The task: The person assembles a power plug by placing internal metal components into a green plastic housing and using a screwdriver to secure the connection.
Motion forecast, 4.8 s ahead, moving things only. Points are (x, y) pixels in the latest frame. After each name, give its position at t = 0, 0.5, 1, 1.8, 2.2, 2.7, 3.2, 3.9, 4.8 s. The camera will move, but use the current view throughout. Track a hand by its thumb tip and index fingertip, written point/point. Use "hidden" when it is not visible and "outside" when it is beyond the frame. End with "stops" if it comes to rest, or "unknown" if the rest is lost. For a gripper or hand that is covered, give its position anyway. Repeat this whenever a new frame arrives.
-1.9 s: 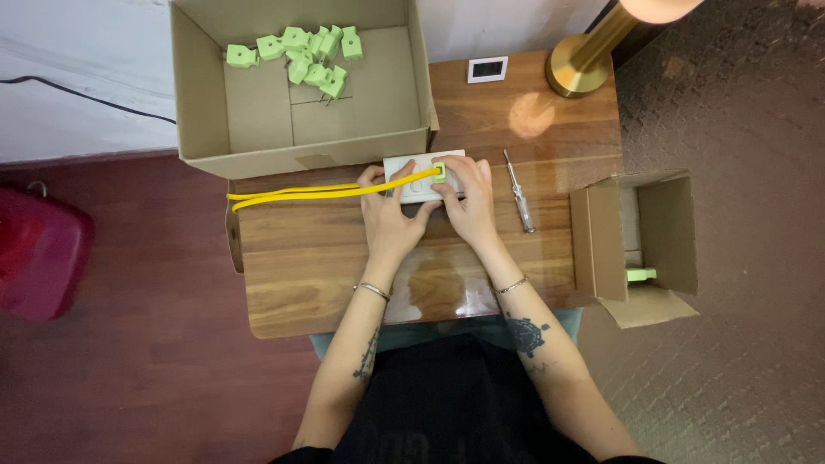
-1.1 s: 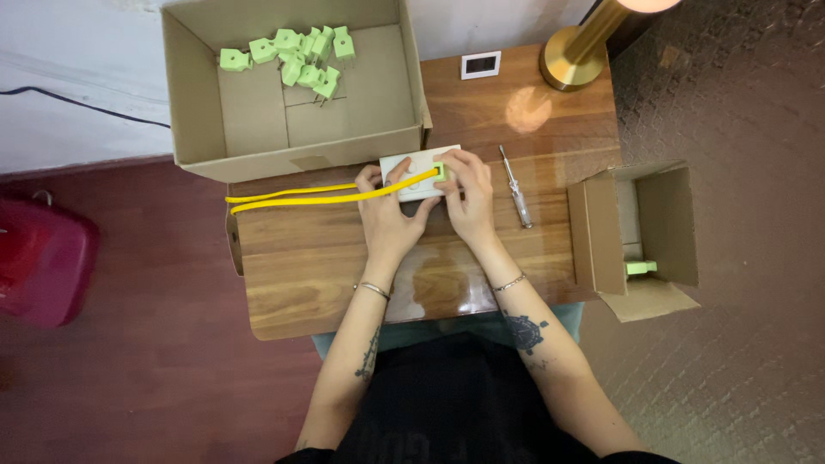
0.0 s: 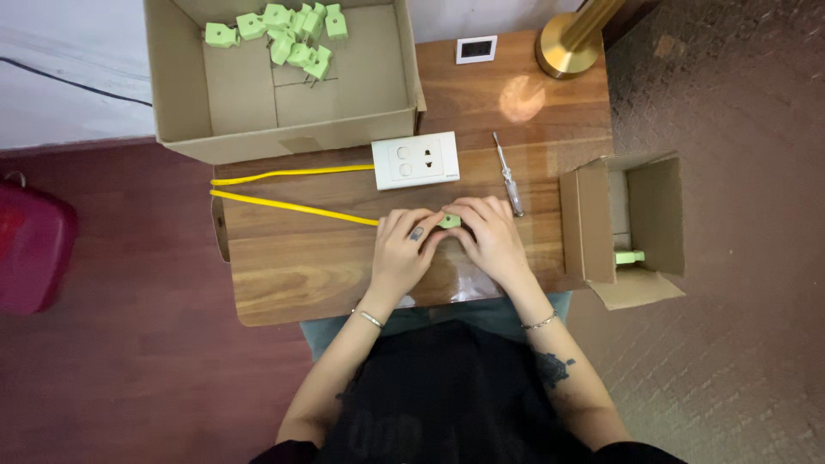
clear-handled screwdriver: (508, 175) (508, 175) (509, 176) (511, 199) (493, 199) (471, 195) (466, 192) (458, 202) (465, 211)
right hand: (447, 232)/(447, 211) (499, 202)/(491, 193) (508, 192)/(522, 190) (495, 199)/(507, 194) (474, 198)/(486, 196) (459, 196)/(468, 189) (453, 196)/(459, 183) (442, 206)/(445, 196) (461, 214)/(443, 185)

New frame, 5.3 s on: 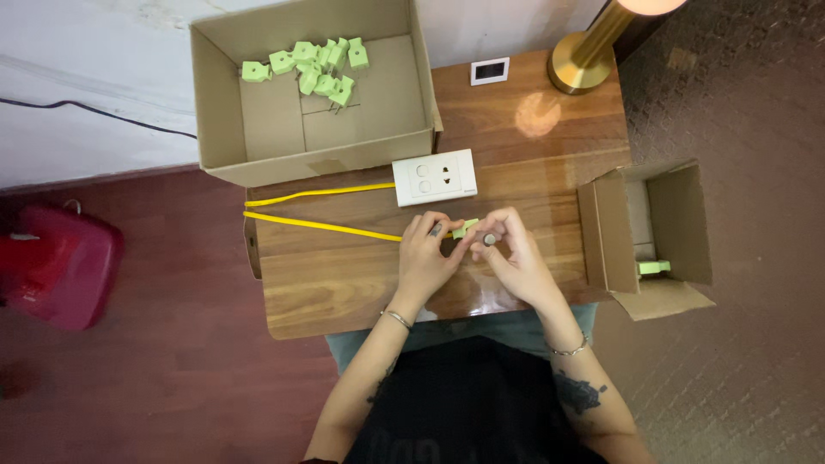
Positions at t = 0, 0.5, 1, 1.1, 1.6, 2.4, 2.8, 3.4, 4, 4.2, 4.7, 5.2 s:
clear-handled screwdriver: (485, 237) (482, 233) (484, 232) (485, 231) (477, 227) (472, 234) (480, 223) (476, 225) (486, 223) (485, 219) (479, 223) (485, 228)
right hand: (479, 242)/(481, 226) (486, 229)/(470, 231) (463, 240)/(473, 223) (460, 238)/(473, 225) (472, 230)/(456, 220) (460, 253)/(458, 217) (468, 230)/(468, 220) (460, 235)/(464, 222) (476, 230)/(479, 218) (490, 220)/(469, 213) (463, 233)/(472, 214) (465, 238)/(475, 219)

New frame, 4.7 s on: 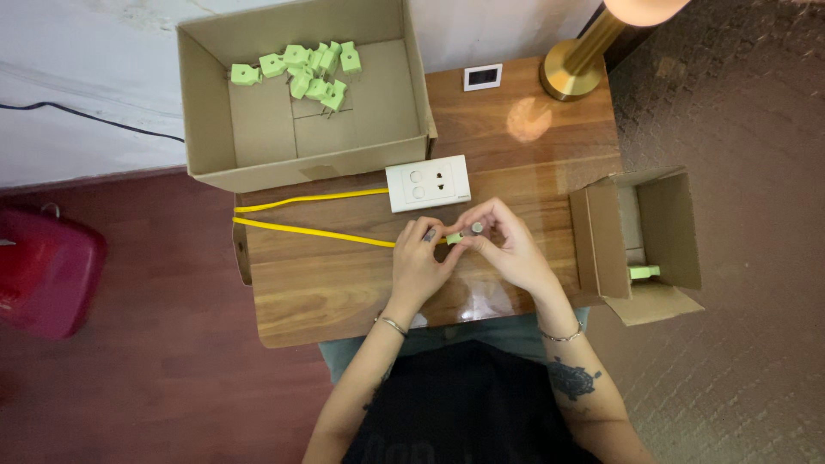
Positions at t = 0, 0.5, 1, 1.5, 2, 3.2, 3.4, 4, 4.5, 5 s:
clear-handled screwdriver: (473, 229) (479, 234) (471, 222) (466, 231) (475, 231) (470, 230) (471, 227) (507, 219) (527, 187) (519, 184)
right hand: (458, 239)/(466, 221) (459, 245)/(469, 225) (460, 248)/(453, 208) (458, 237)/(452, 229) (457, 245)/(470, 219) (456, 238)/(459, 226) (458, 236)/(458, 222) (496, 219)/(500, 209) (529, 200)/(534, 201) (523, 205)/(520, 201)

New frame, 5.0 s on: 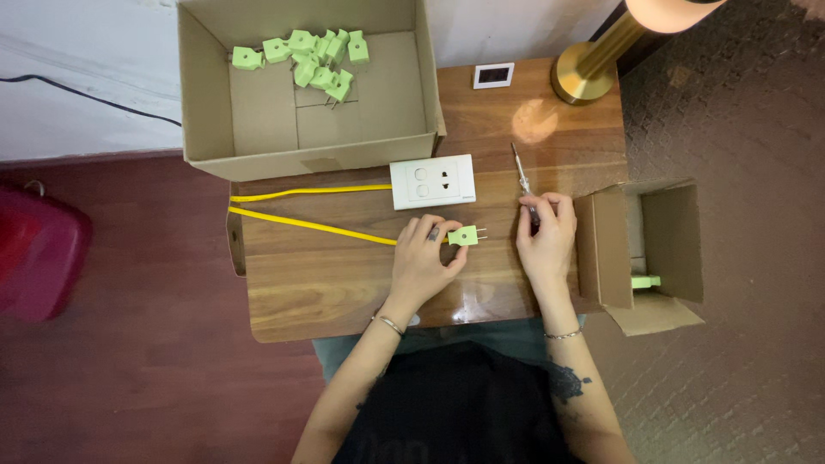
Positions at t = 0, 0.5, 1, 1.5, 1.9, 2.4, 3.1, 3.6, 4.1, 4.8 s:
metal plug prong: (482, 229) (481, 228) (482, 227) (477, 244) stops
metal plug prong: (482, 237) (482, 237) (482, 236) (477, 252) stops
left hand: (462, 249)/(458, 231) (462, 250)/(457, 230) (461, 247)/(458, 227) (458, 264)/(455, 243) (455, 264)/(458, 241) (437, 257)/(438, 253) stops
right hand: (527, 209)/(524, 204) (510, 227)/(493, 223) (502, 224)/(485, 221) (477, 243)/(474, 234) (464, 259)/(465, 241) (464, 260)/(466, 240) (465, 259)/(466, 235) (485, 233)/(480, 219) (483, 236)/(472, 228) (486, 232)/(475, 226)

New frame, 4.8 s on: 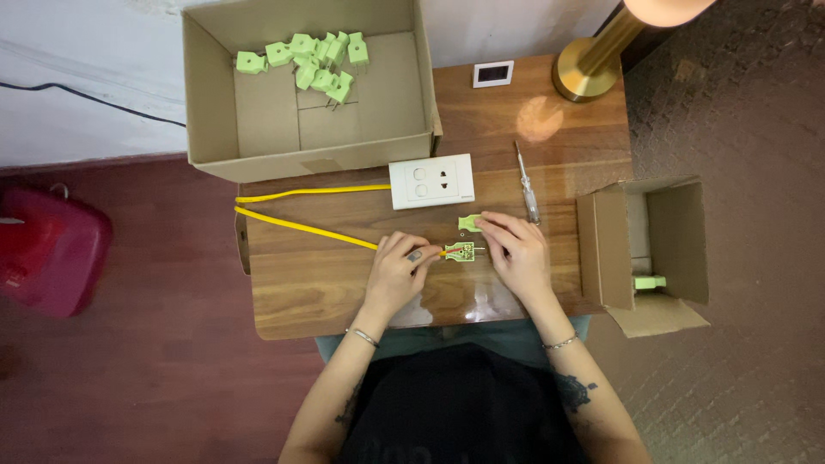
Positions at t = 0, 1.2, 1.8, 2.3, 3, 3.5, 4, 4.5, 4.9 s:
metal plug prong: (477, 249) (475, 248) (483, 234) stops
metal plug prong: (477, 256) (476, 255) (477, 255) (477, 255) (474, 255) (474, 254) (480, 242) stops
right hand: (485, 231)/(474, 225) (479, 248)/(477, 247) (489, 240)/(488, 239) (492, 237)/(489, 235) (479, 261)/(480, 254) (479, 260)/(479, 257) (486, 248)/(486, 244) (489, 241)/(490, 240) (473, 259)/(474, 244)

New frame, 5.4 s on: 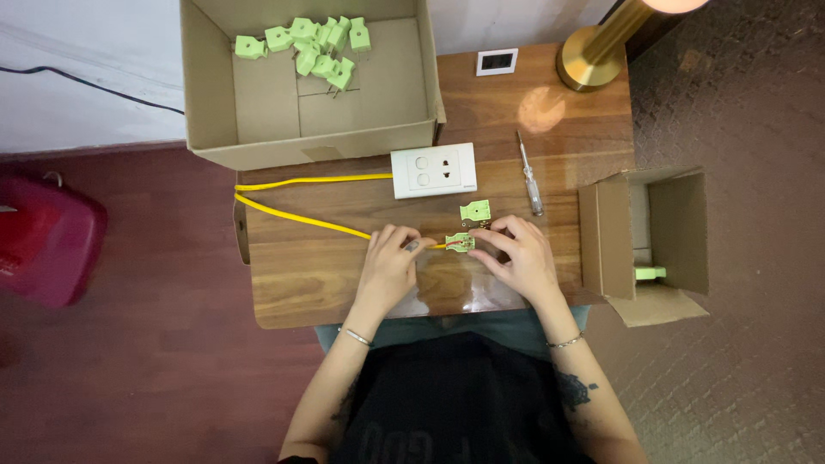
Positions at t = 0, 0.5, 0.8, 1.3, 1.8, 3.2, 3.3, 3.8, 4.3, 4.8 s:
metal plug prong: (483, 227) (483, 227) (483, 227) (483, 227) (483, 227) (481, 230) (481, 230) (477, 243) stops
left hand: (414, 255)/(431, 246) (412, 237)/(429, 222) (424, 213)/(433, 209) (410, 214)/(415, 211) (464, 252)/(458, 233) stops
right hand: (472, 250)/(473, 234) (471, 251)/(472, 234) (471, 252)/(473, 234) (471, 252)/(472, 234) (484, 242)/(486, 234) (489, 233)/(489, 231) (488, 234)/(490, 231) (483, 243)/(484, 240) (480, 248)/(481, 245) (486, 238)/(485, 235)

